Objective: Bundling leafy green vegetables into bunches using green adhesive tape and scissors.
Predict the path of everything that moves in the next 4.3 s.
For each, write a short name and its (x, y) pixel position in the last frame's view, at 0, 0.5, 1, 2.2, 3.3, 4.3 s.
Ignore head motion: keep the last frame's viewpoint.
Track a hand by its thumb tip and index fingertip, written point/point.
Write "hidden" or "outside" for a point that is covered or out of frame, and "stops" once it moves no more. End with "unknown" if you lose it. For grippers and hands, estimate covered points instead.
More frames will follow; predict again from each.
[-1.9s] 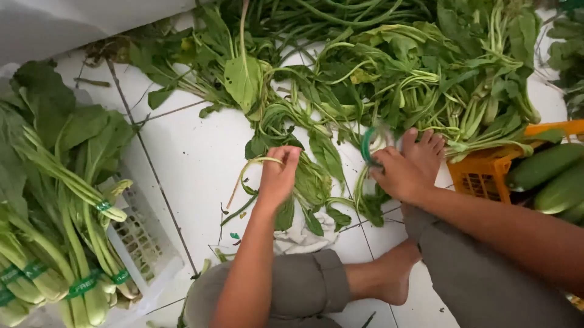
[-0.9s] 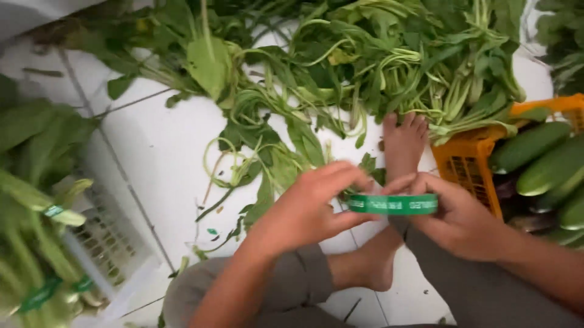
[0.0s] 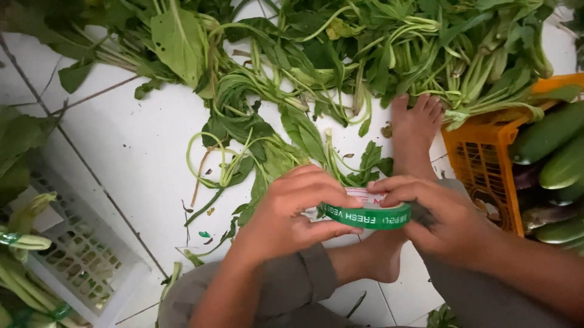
roll of green printed tape: (365, 210) (356, 219) (366, 215) (363, 209) (360, 225) (356, 228)
left hand: (356, 230)/(354, 206) (363, 250)/(364, 210) (352, 237)/(361, 216) (338, 221)/(345, 210) (360, 249)/(364, 226) (369, 248)/(375, 222)
right hand: (402, 225)/(386, 205) (389, 234)/(375, 210) (386, 240)/(381, 210) (380, 227)/(362, 199) (396, 246)/(383, 224) (388, 242)/(374, 215)

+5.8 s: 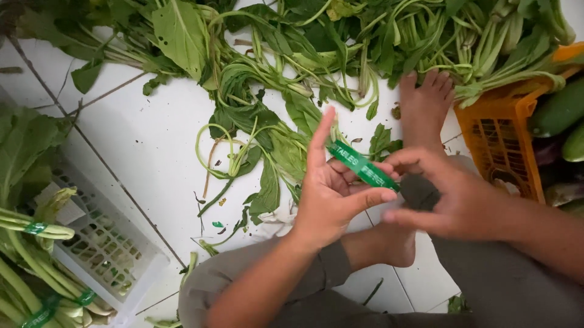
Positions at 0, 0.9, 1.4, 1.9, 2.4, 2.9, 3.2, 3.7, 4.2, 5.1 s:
roll of green printed tape: (362, 167) (383, 194) (387, 200) (390, 210) (374, 211) (382, 218) (388, 216) (377, 212) (379, 211) (364, 209)
left hand: (386, 200)/(331, 110) (367, 215)/(385, 196) (366, 217)/(385, 200) (369, 226)/(387, 210) (348, 226)/(379, 200) (362, 231)/(382, 195) (356, 225)/(365, 211) (369, 227)/(372, 214) (356, 221)/(365, 211) (357, 227)/(370, 216)
right hand: (394, 220)/(386, 167) (413, 208)/(415, 204) (413, 218)/(430, 210) (407, 230)/(433, 221) (413, 216)/(403, 217) (406, 228)/(420, 227) (424, 227)/(428, 227) (403, 224)/(417, 221) (414, 220)/(406, 222) (400, 226)/(394, 220)

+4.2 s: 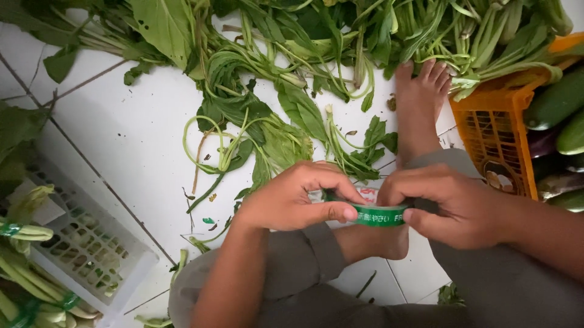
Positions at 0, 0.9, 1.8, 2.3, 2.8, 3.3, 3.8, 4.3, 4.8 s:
roll of green printed tape: (374, 209) (359, 206) (363, 211) (361, 209) (358, 210) (361, 198) (361, 208) (365, 196) (402, 159)
left hand: (351, 219)/(360, 208) (351, 226)/(365, 213) (345, 229)/(371, 209) (345, 225)/(367, 208) (344, 225)/(365, 212) (351, 212)/(362, 200) (338, 218)/(360, 208) (313, 183)/(321, 170) outside
right hand: (409, 217)/(401, 219) (395, 223)/(389, 217) (390, 219)/(396, 223) (394, 224)/(401, 219) (394, 227)/(395, 222) (387, 220)/(396, 208) (376, 229)/(386, 219) (399, 199)/(395, 204) (449, 174)/(433, 167)

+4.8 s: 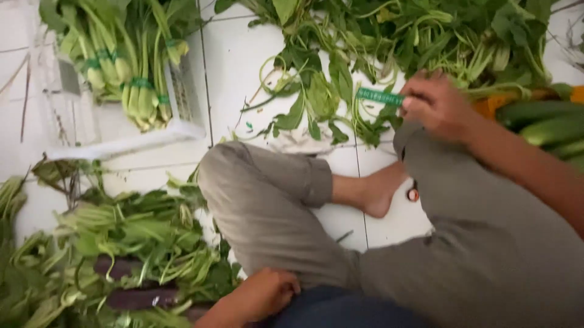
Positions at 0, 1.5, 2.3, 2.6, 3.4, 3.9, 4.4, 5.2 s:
roll of green printed tape: (381, 97) (391, 84) (384, 112) (382, 129) (366, 108) (359, 103) (356, 107) (363, 113)
left hand: (287, 295)/(293, 296) (316, 310)/(320, 290) outside/(290, 317) (269, 292)/(270, 282) (348, 111)/(355, 110) (344, 112)/(349, 110) (336, 110)/(345, 108) (347, 118)/(346, 116)
right hand: (408, 106)/(401, 108) (414, 76)/(412, 85) (409, 107)/(411, 118) (411, 129)/(411, 137) (380, 100)/(380, 120) (376, 108)/(369, 111) (375, 120)/(363, 121) (374, 140)/(368, 135)

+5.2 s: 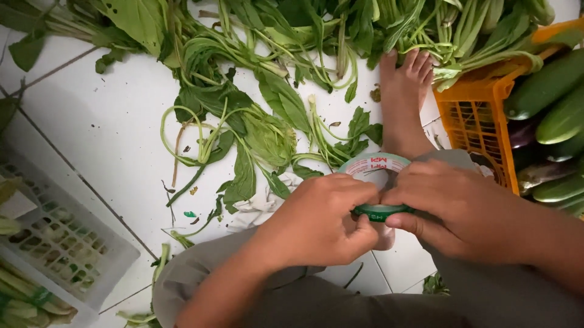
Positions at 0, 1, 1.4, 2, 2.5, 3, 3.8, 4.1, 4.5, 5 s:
roll of green printed tape: (378, 187) (377, 185) (384, 196) (375, 209) (370, 205) (369, 209) (369, 207) (382, 146) (383, 146) (387, 147)
left hand: (362, 222)/(360, 217) (368, 220)/(365, 209) (376, 207)/(382, 189) (376, 226)/(385, 203) (368, 221)/(381, 197) (366, 227)/(378, 203) (369, 221)/(382, 201) (370, 180)/(369, 162) (365, 171)/(364, 162) (359, 169)/(356, 163)
right hand: (401, 223)/(388, 213) (397, 211)/(390, 206) (399, 213)/(393, 208) (399, 220)/(391, 236) (391, 227)/(395, 234) (394, 227)/(396, 239) (391, 219)/(389, 239) (393, 190)/(372, 180) (382, 189)/(364, 176) (383, 190)/(371, 183)

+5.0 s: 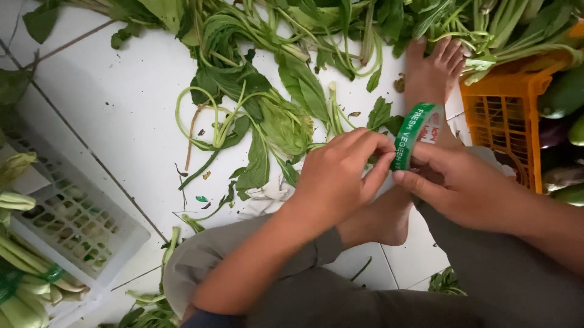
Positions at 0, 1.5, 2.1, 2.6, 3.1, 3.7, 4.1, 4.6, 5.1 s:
roll of green printed tape: (417, 137) (386, 135) (388, 142) (392, 151) (392, 156) (391, 157) (388, 157) (404, 163) (406, 167)
long curled pale green stem: (207, 127) (207, 127) (207, 127) (205, 107) (199, 95) (132, 165) (295, 94) (384, 142) (396, 134)
left hand: (386, 158)/(383, 151) (381, 164)/(379, 157) (384, 155)/(380, 141) (232, 139)/(207, 113) (199, 105)/(180, 88) (22, 177)/(57, 140) (307, 103)/(333, 95) (381, 152)/(387, 131) (380, 153)/(392, 131)
right hand: (406, 182)/(394, 174) (400, 170)/(387, 155) (414, 164)/(410, 150) (410, 166)/(404, 156) (409, 167)/(401, 160) (406, 169)/(398, 160) (402, 167)/(396, 157) (400, 159)/(402, 153) (398, 157)/(405, 152)

